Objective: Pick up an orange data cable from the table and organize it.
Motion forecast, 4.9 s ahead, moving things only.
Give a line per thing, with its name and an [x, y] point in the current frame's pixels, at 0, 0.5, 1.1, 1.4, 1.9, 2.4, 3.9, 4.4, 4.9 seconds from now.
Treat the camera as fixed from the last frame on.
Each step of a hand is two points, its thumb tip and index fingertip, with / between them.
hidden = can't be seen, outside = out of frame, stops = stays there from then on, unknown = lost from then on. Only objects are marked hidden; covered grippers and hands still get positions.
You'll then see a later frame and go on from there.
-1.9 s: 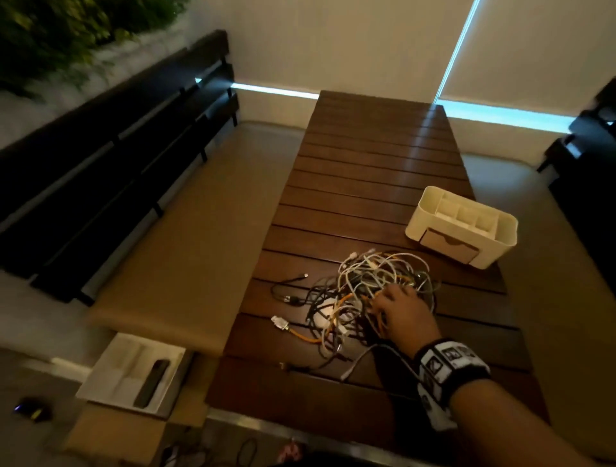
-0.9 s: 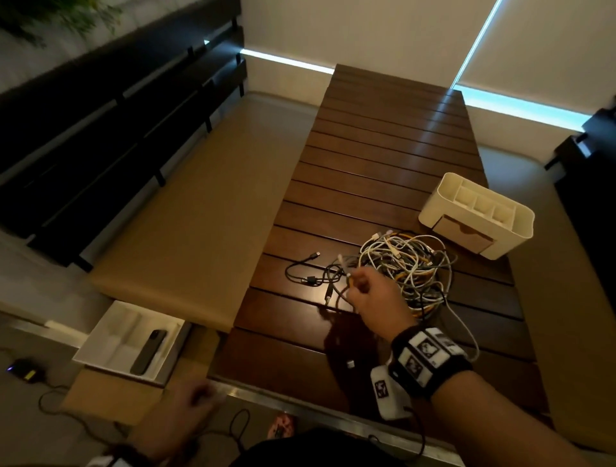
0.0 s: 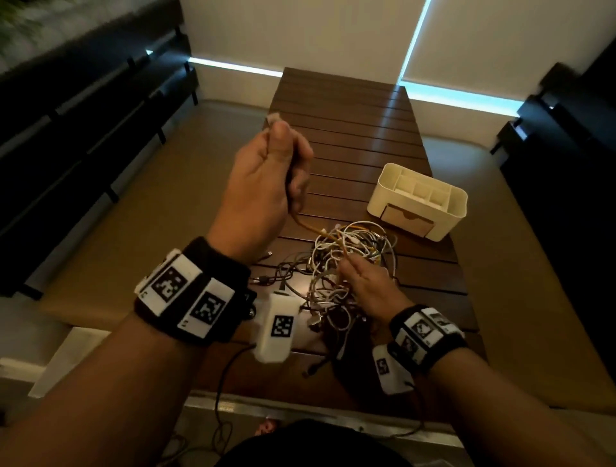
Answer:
tangled pile of cables: [345, 265] [334, 291] stops
orange data cable: [308, 226] [344, 209] [287, 256] [331, 222] [278, 232] [315, 228] [281, 325] [279, 398] [287, 376]
left hand: [280, 127]/[309, 160] [339, 202]/[326, 222] [254, 230]/[250, 240] [331, 231]/[324, 251] [237, 233]/[235, 253] [300, 214]/[296, 235] [301, 251]/[293, 279] [252, 263]/[276, 253] [241, 260]/[263, 252]
right hand: [341, 260]/[336, 278] [354, 225]/[343, 239] [359, 236]/[351, 239] [348, 214]/[339, 222] [359, 200]/[354, 209] [325, 269]/[322, 265] [308, 265]/[299, 266] [317, 359]/[311, 341] [280, 356]/[275, 360]

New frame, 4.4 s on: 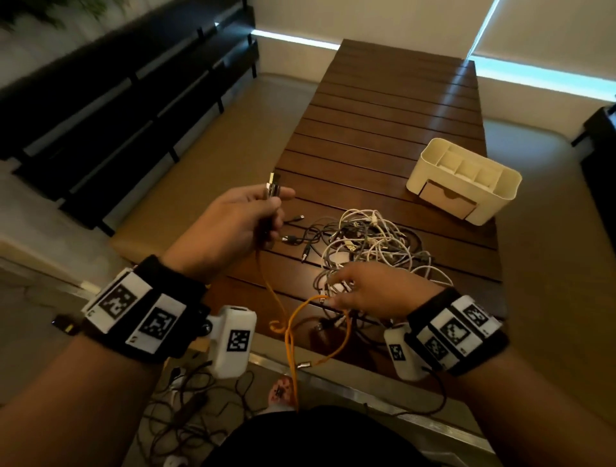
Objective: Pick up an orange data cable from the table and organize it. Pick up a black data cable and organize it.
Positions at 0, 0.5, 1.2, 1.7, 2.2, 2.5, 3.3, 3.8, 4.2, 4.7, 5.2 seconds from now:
orange data cable: [287, 323] [296, 305] [248, 299] [237, 287] [238, 261] [264, 256] [303, 274] [293, 216] [296, 251] [262, 246] [259, 318]
grey-brown braided data cable: hidden hidden [291, 239] [300, 246] [308, 184] [338, 178] [355, 176] [320, 177] [350, 160] [318, 167] [340, 174]
left hand: [276, 198]/[298, 193] [267, 196]/[288, 193] [243, 208]/[259, 204] [243, 211]/[259, 212] [260, 189]/[271, 187] [290, 171]/[305, 172] [349, 180]/[366, 176] [284, 104]/[306, 104] [352, 182]/[352, 185] [288, 159]/[289, 175] [342, 189]/[333, 204]
right hand: [328, 302]/[326, 289] [293, 289]/[289, 295] [304, 323]/[306, 325] [313, 255]/[302, 250] [328, 165]/[323, 162] [359, 170]/[355, 154] [358, 176]/[356, 168] [332, 218]/[328, 235] [359, 161]/[342, 171] [374, 197]/[365, 211] [351, 176]/[346, 183]

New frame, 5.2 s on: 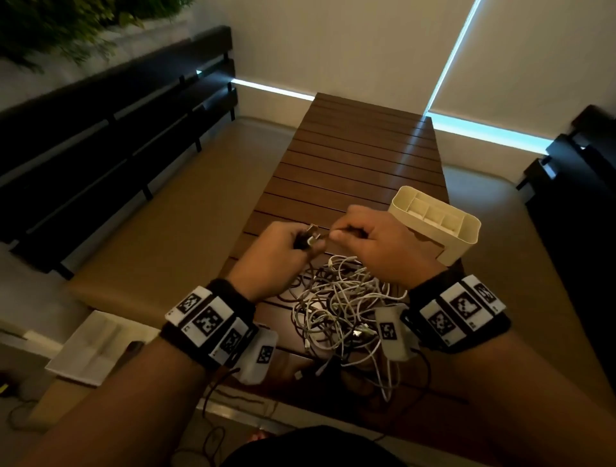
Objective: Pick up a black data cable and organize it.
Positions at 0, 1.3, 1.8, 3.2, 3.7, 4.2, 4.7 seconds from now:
orange data cable: [241, 380] [269, 307] [222, 354] [304, 358] [246, 363] [272, 332] [286, 325]
grey-brown braided data cable: [325, 235] [347, 226] [319, 208] [275, 320] [240, 337] [285, 293] [314, 286]
dark grey data cable with black plug: [308, 372] [308, 372] [308, 372] hidden [311, 370] [331, 260] [335, 261]
left hand: [325, 242]/[316, 256] [321, 218]/[320, 194] [252, 240]/[249, 258] [248, 256]/[266, 250] [235, 262]/[259, 273] [284, 246]/[298, 245] [320, 227]/[334, 230]
right hand: [333, 230]/[328, 236] [350, 207]/[348, 214] [365, 200]/[353, 213] [271, 324]/[282, 348] [315, 382]/[308, 370] [335, 231]/[333, 230] [334, 233]/[338, 229]

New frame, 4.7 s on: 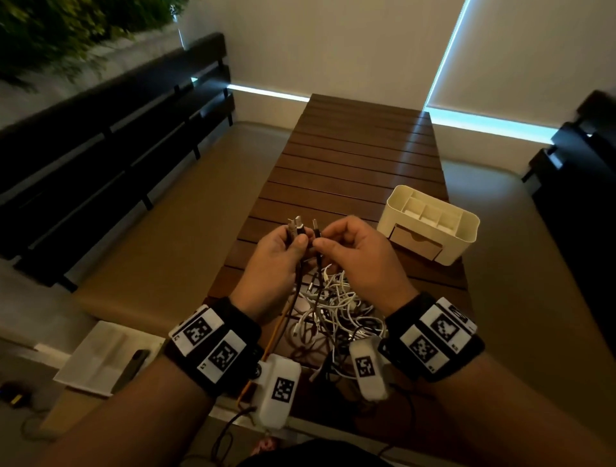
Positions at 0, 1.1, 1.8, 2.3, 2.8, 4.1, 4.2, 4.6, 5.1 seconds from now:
orange data cable: [271, 337] [239, 310] [225, 392] [243, 308] [178, 403] [238, 300] [229, 301] [242, 321] [214, 385]
grey-brown braided data cable: [292, 299] [240, 295] hidden hidden hidden [243, 295] [234, 296] hidden hidden
dark grey data cable with black plug: [320, 270] [263, 262] [295, 212] [303, 233] [300, 235] [303, 223] [300, 213] [306, 225] [286, 232]
left hand: [303, 235]/[319, 237] [241, 194]/[250, 207] [259, 231]/[247, 242] [302, 225]/[291, 239] [271, 220]/[268, 210] [264, 199]/[264, 216] [263, 209]/[260, 225] [303, 231]/[303, 235] [266, 198]/[264, 181]
right hand: [317, 241]/[322, 237] [314, 257]/[310, 270] [348, 220]/[342, 227] [315, 231]/[312, 234] [328, 230]/[324, 231] [332, 243]/[321, 256] [341, 240]/[328, 251] [318, 214]/[309, 223] [337, 226]/[325, 228]

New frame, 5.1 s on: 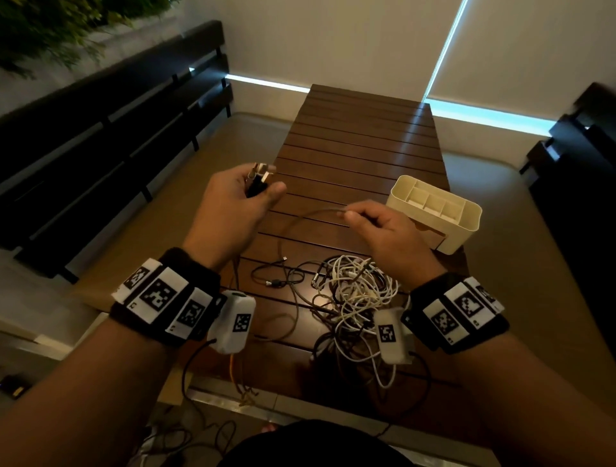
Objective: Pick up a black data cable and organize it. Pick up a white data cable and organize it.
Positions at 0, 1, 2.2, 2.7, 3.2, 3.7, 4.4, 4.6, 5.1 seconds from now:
orange data cable: [233, 366] [226, 358] [202, 337] [208, 352] [211, 344] [208, 341] [200, 341] [207, 333] [245, 326]
grey-brown braided data cable: hidden [242, 267] [196, 300] [210, 298] [207, 299] [198, 310] [193, 310] [205, 310] [260, 302]
dark grey data cable with black plug: [300, 218] [286, 309] [259, 341] [245, 345] [245, 358] [237, 381] [197, 318] [209, 314] [263, 298]
thin black data cable: [275, 277] [275, 277] [275, 277] [275, 277] [275, 277] [275, 277] [273, 301] [272, 287] [311, 268]
left hand: [281, 183]/[278, 167] [280, 186]/[279, 194] [205, 237]/[226, 228] [219, 227]/[237, 217] [217, 227]/[234, 219] [204, 240]/[221, 232] [203, 251]/[216, 245] [218, 250]/[231, 245] [284, 237]/[294, 239]
right hand: [349, 212]/[337, 214] [313, 307]/[312, 319] [294, 296]/[300, 274] [271, 363]/[269, 352] [303, 349]/[301, 349] [263, 341]/[259, 339] [277, 312]/[276, 310] [278, 297]/[273, 296] [312, 272]/[325, 276]

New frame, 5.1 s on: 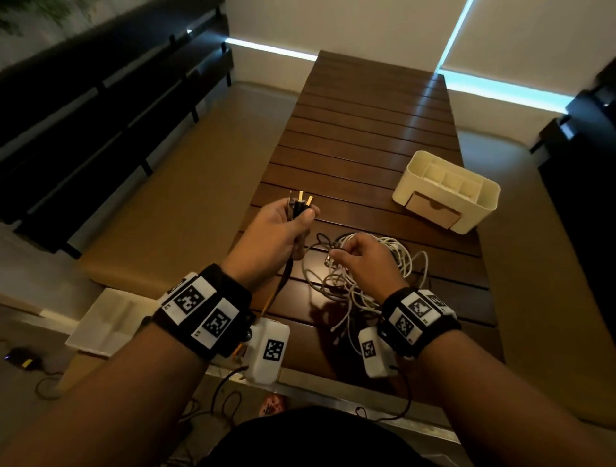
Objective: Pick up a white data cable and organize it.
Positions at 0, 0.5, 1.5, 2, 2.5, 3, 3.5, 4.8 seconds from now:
orange data cable: [269, 303] [310, 302] [294, 352] [314, 315] [332, 281] [316, 329] [332, 282] [305, 351]
grey-brown braided data cable: [283, 279] [328, 278] [335, 279] [345, 275] [346, 259] [333, 240] [341, 278] [328, 277]
dark grey data cable with black plug: [286, 275] [331, 274] [338, 275] [348, 271] [349, 251] [336, 236] [344, 275] [333, 273]
thin black data cable: [325, 246] [394, 247] [398, 202] [399, 205] [397, 209] [396, 209] [440, 211] [369, 257]
left hand: [309, 212]/[319, 214] [359, 205]/[367, 211] [361, 193]/[374, 198] [368, 191]/[380, 191] [345, 175]/[352, 173] [317, 128]/[324, 135] [394, 205]/[389, 194] [334, 190]/[337, 190]
right hand: [331, 249]/[344, 254] [367, 258]/[370, 241] [388, 205]/[385, 196] [379, 202]/[381, 201] [374, 218]/[376, 223] [393, 227]/[391, 236] [409, 217]/[410, 224] [327, 281]/[324, 282]

